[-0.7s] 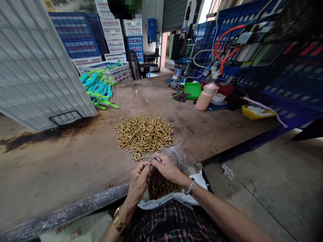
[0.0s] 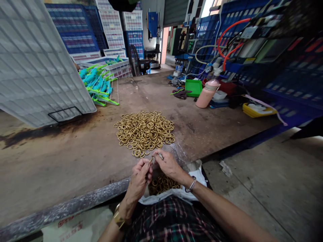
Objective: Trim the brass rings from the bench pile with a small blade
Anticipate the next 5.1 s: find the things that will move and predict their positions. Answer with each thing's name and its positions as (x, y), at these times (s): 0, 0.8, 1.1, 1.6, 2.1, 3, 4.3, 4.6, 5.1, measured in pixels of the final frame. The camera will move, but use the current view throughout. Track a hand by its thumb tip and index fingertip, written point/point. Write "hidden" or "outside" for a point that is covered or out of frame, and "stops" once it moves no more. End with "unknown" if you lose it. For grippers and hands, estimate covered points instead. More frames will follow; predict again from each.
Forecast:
small metal trimming blade: (160, 156) (154, 164) (159, 156) (142, 166) (152, 159) (156, 160) (154, 168) (147, 156) (141, 156)
brass ring: (152, 161) (150, 164) (155, 169) (122, 166) hidden hidden hidden hidden hidden
brass ring: hidden hidden hidden hidden (147, 162) (148, 166) (149, 170) (160, 189) hidden
left hand: (150, 161)/(150, 166) (151, 161)/(149, 167) (153, 167)/(153, 174) (123, 163)/(123, 161) (141, 164)/(141, 162) (149, 166)/(150, 169) (149, 171)/(149, 179) (159, 187)/(158, 194) (164, 181)/(165, 179)
right hand: (155, 155)/(153, 160) (157, 165)/(153, 163) (162, 159)/(160, 158) (142, 169)/(141, 163) (148, 161)/(146, 160) (150, 159)/(149, 165) (156, 171)/(154, 172) (151, 158)/(148, 156) (144, 157)/(140, 151)

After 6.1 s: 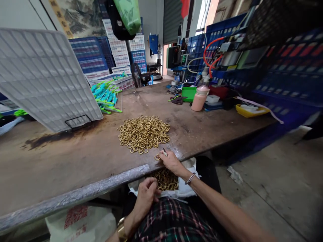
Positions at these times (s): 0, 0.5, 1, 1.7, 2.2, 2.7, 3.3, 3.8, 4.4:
small metal trimming blade: (165, 153) (171, 162) (169, 166) (160, 171) (153, 162) (147, 155) (158, 152) (156, 153) (157, 157)
brass ring: (157, 158) (162, 170) (161, 170) (157, 168) (151, 168) (139, 172) hidden hidden hidden
left hand: (158, 180)/(158, 180) (162, 175)/(165, 172) (163, 170)/(162, 172) (157, 166)/(157, 171) (151, 166)/(151, 171) (139, 161)/(139, 168) (145, 153)/(146, 154) (150, 157)/(151, 160) (147, 157)/(148, 162)
right hand: (160, 153)/(158, 158) (163, 166)/(164, 170) (161, 166)/(162, 171) (162, 172)/(159, 171) unknown

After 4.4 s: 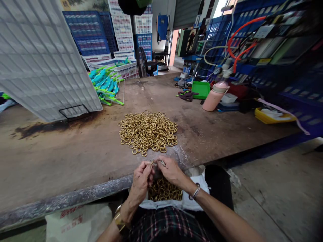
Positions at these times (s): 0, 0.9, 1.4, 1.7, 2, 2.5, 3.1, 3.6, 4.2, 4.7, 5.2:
small metal trimming blade: (163, 163) (153, 159) (144, 156) (153, 154) (158, 158) (160, 159) (159, 161) (160, 162) (153, 170) (145, 156) (154, 155)
brass ring: (153, 163) (149, 169) (134, 176) hidden hidden hidden hidden hidden hidden hidden hidden
brass ring: hidden hidden hidden (145, 152) (149, 162) (151, 165) (151, 167) (151, 167) (149, 169) (138, 180) hidden
left hand: (152, 164)/(152, 169) (148, 170)/(150, 176) (135, 163)/(136, 169) (138, 157)/(138, 156) (147, 160)/(148, 163) (150, 165)/(150, 167) (150, 168)/(151, 173) (149, 169)/(148, 173) (149, 169)/(149, 176) (141, 168)/(141, 172) (138, 163)/(137, 166)
right hand: (158, 161)/(155, 166) (157, 161)/(152, 157) (149, 158)/(145, 154) (149, 154)/(147, 156) (150, 160)/(151, 162) (152, 160)/(154, 165) (152, 161)/(153, 166) (154, 162)/(151, 166) (156, 172)/(152, 171) (147, 158)/(146, 154) (150, 157)/(149, 157)

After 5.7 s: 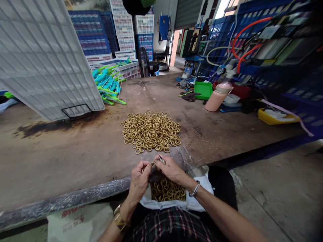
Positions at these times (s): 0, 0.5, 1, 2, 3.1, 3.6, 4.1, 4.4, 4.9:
small metal trimming blade: (162, 160) (161, 161) (156, 168) (159, 156) (166, 157) (163, 156) (166, 155) (158, 164) (158, 156)
brass ring: (152, 164) (154, 165) (153, 167) (157, 172) hidden hidden hidden hidden hidden
brass ring: hidden hidden hidden hidden (159, 157) (156, 159) (157, 159) (155, 160) (159, 165)
left hand: (152, 164)/(152, 169) (154, 165)/(154, 169) (153, 164)/(153, 170) (155, 170)/(154, 178) (153, 158)/(152, 158) (157, 158)/(156, 162) (156, 160)/(156, 164) (156, 160)/(155, 165) (158, 164)/(157, 171)
right hand: (155, 161)/(156, 165) (156, 161)/(157, 166) (159, 169)/(155, 169) (164, 161)/(160, 158) (162, 156)/(161, 156) (158, 157)/(159, 158) (160, 155)/(159, 159) (161, 165)/(157, 164) (162, 162)/(159, 160)

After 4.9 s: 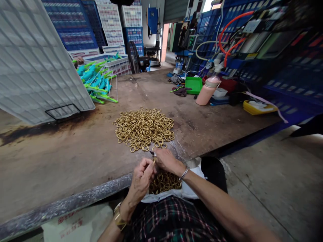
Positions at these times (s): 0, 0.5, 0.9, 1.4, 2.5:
left hand: (153, 161)/(152, 168) (144, 158)/(146, 164) (147, 159)/(145, 161) (148, 160)/(149, 164) (147, 160)/(147, 164)
right hand: (157, 158)/(154, 157) (149, 158)/(151, 164) (150, 157)/(148, 158) (149, 156)/(152, 163) (149, 157)/(150, 161)

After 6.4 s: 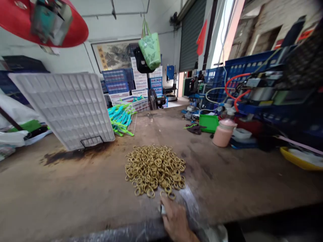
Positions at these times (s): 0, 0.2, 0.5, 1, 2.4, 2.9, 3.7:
small metal trimming blade: (163, 210) (165, 200) (171, 195) (167, 223) (157, 226) (172, 201) (174, 197)
brass ring: (164, 195) (162, 198) (163, 191) (156, 219) (152, 225) (159, 238) outside
right hand: (168, 211)/(160, 197) (167, 205)/(162, 195) (165, 195)/(164, 197) (160, 219)/(156, 216) (162, 231)/(156, 231) (175, 207)/(170, 199) (174, 200)/(173, 194)

